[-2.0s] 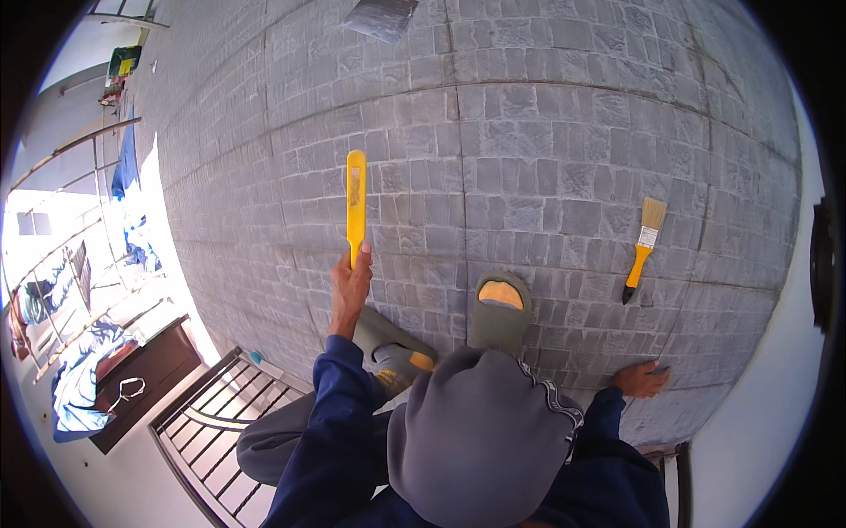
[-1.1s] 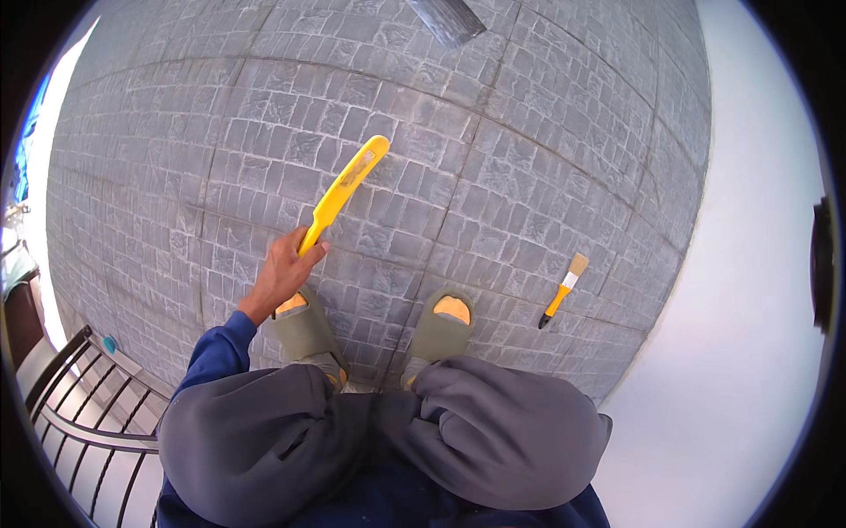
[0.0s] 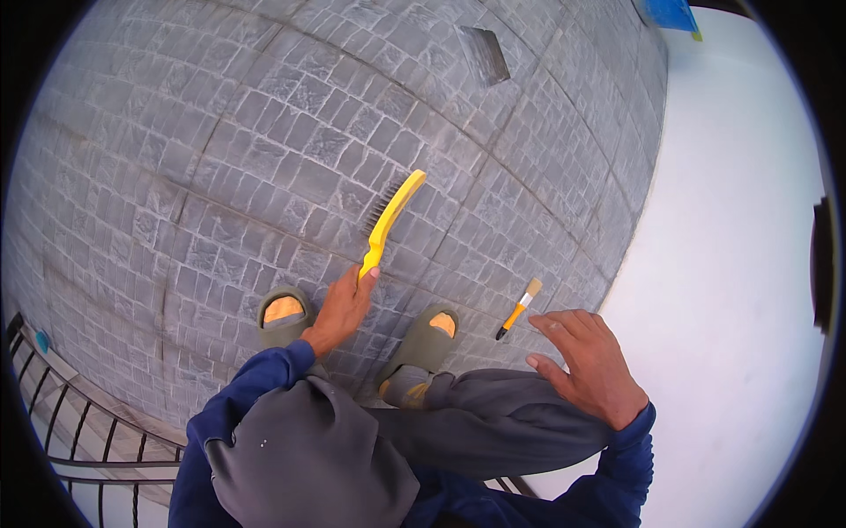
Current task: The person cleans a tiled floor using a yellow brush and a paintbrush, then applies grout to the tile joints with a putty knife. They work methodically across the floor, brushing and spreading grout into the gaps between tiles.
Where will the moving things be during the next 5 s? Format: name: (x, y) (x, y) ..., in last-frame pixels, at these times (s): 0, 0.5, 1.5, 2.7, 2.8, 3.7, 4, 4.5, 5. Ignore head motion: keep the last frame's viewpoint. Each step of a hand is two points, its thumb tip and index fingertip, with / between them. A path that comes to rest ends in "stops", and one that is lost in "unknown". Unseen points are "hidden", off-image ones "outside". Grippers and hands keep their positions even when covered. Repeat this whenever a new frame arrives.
yellow wire brush: (387, 222) (392, 212) (416, 212) (412, 248) (405, 244) (442, 150) (385, 237) (393, 223) (388, 242)
left hand: (377, 269)/(370, 283) (377, 258)/(372, 280) (403, 240)/(408, 266) (144, 372)/(144, 393) stops
right hand: (533, 360)/(538, 321) (524, 370)/(516, 324) (457, 264)/(455, 266) (407, 277)/(390, 294) (402, 275)/(385, 293) (434, 177)/(416, 201) (375, 262)/(358, 286) (387, 246)/(367, 273) (379, 271)/(360, 296)

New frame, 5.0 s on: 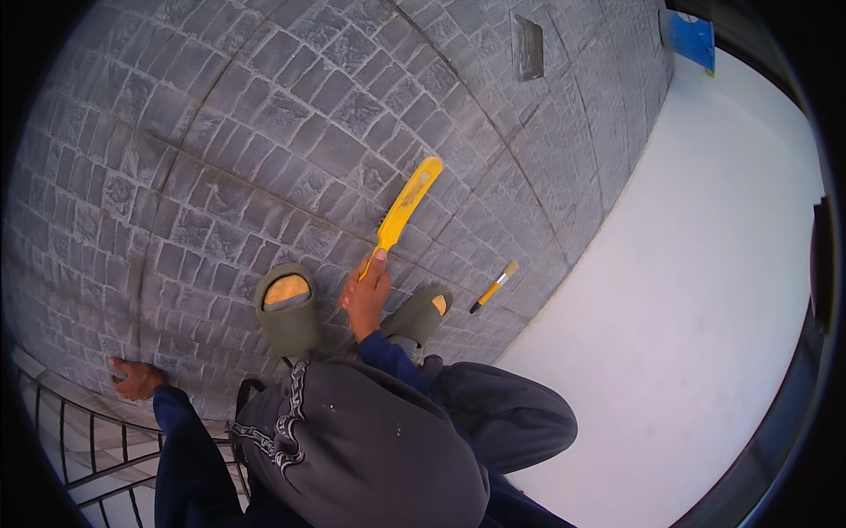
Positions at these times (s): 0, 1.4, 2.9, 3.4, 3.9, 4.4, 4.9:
yellow wire brush: (397, 220) (409, 206) (428, 186) (450, 141) (465, 97) (463, 88) (402, 98)
right hand: (386, 250)/(361, 272) (400, 232)/(378, 265) (412, 215)/(388, 242) (446, 168)/(416, 194) (461, 118)/(430, 143) (462, 111)/(431, 136) (405, 146)/(381, 185)

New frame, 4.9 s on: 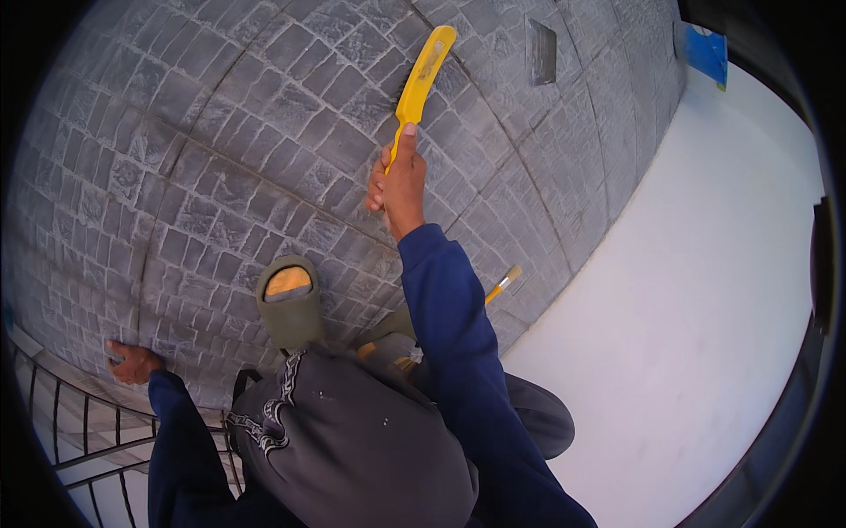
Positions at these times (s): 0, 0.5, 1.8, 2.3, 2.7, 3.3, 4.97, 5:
yellow wire brush: (414, 96) (442, 94) (426, 89) (411, 57) (376, 117) (384, 70) (419, 45) (425, 36)
right hand: (414, 144)/(389, 182) (437, 132)/(412, 165) (426, 119)/(398, 157) (413, 93)/(376, 128) (384, 152)/(359, 194) (385, 104)/(349, 141) (418, 80)/(376, 114) (436, 56)/(392, 85)

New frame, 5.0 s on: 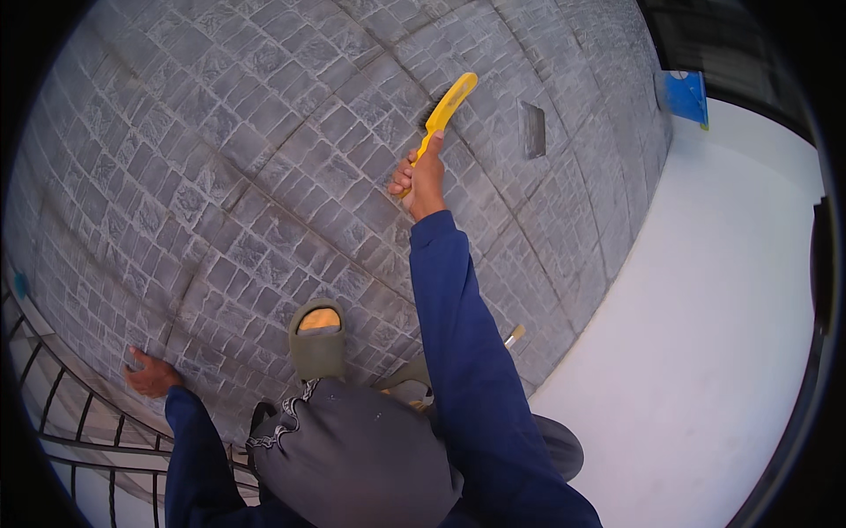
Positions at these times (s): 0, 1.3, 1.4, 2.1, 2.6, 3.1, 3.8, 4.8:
yellow wire brush: (439, 119) (387, 145) (345, 198) (354, 167) (329, 195) (330, 168) (324, 147) (434, 54)
right hand: (447, 135)/(413, 159) (392, 169)/(364, 203) (347, 222)/(330, 263) (358, 191)/(334, 230) (331, 217)/(314, 260) (333, 192)/(320, 237) (324, 172)/(300, 208) (455, 82)/(462, 131)

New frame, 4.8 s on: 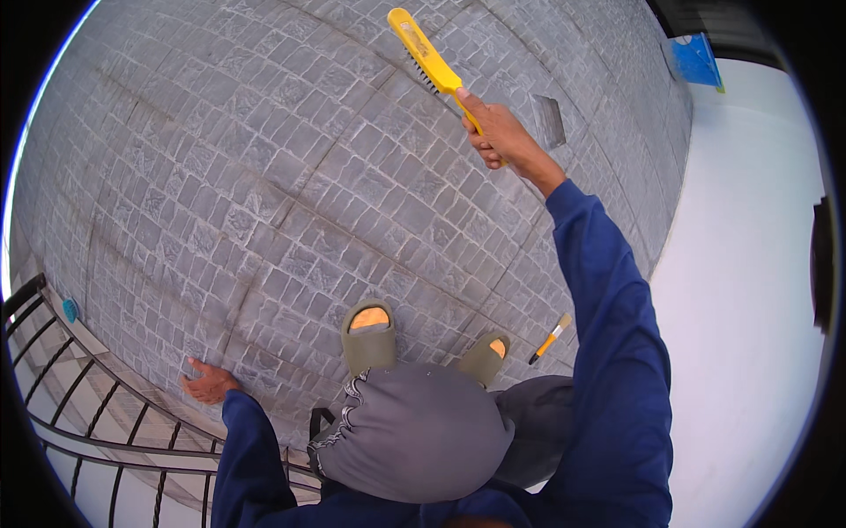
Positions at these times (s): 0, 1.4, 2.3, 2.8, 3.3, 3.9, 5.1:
yellow wire brush: (438, 70) (464, 222) (296, 178) (335, 159) (513, 321) (548, 347) (539, 334)
yellow-handled paintbrush: (551, 338) (551, 338) (551, 338) (551, 338) (551, 338) (551, 338) (376, 212)
left hand: (189, 356)/(180, 376) (470, 258)/(462, 260) (283, 202)/(271, 199) (331, 204)/(324, 199) (481, 344)/(498, 318) (524, 280)/(531, 271) (331, 211)/(300, 215)
right hand: (461, 92)/(477, 135) (471, 322)/(474, 298) (468, 341)/(469, 337) (467, 342)/(469, 338) (485, 322)/(467, 306) (526, 358)/(531, 363) (509, 339)/(508, 353)

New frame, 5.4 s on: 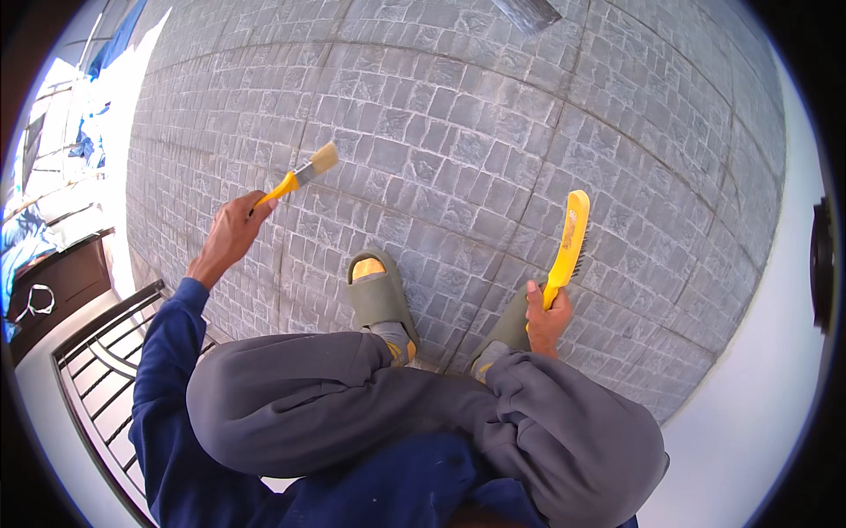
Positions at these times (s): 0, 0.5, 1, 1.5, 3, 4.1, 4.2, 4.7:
yellow wire brush: (566, 259) (575, 268) (579, 267) (577, 259) (540, 225) (548, 266) (551, 260) (552, 252)
yellow-handled paintbrush: (291, 182) (244, 191) (400, 240) (365, 232) (386, 209) (371, 195) (400, 212) (370, 164)
left hand: (269, 204)/(263, 206) (239, 203)/(235, 201) (372, 252)/(383, 234) (335, 247)/(343, 229) (363, 230)/(367, 210) (352, 226)/(352, 201) (380, 245)/(382, 215) (362, 204)/(354, 180)
right hand: (530, 282)/(537, 292) (538, 292)/(543, 303) (546, 288)/(547, 300) (543, 286)/(544, 298) (547, 272)/(563, 262) (567, 309)/(577, 286) (568, 307)/(579, 286) (548, 299)/(560, 285)

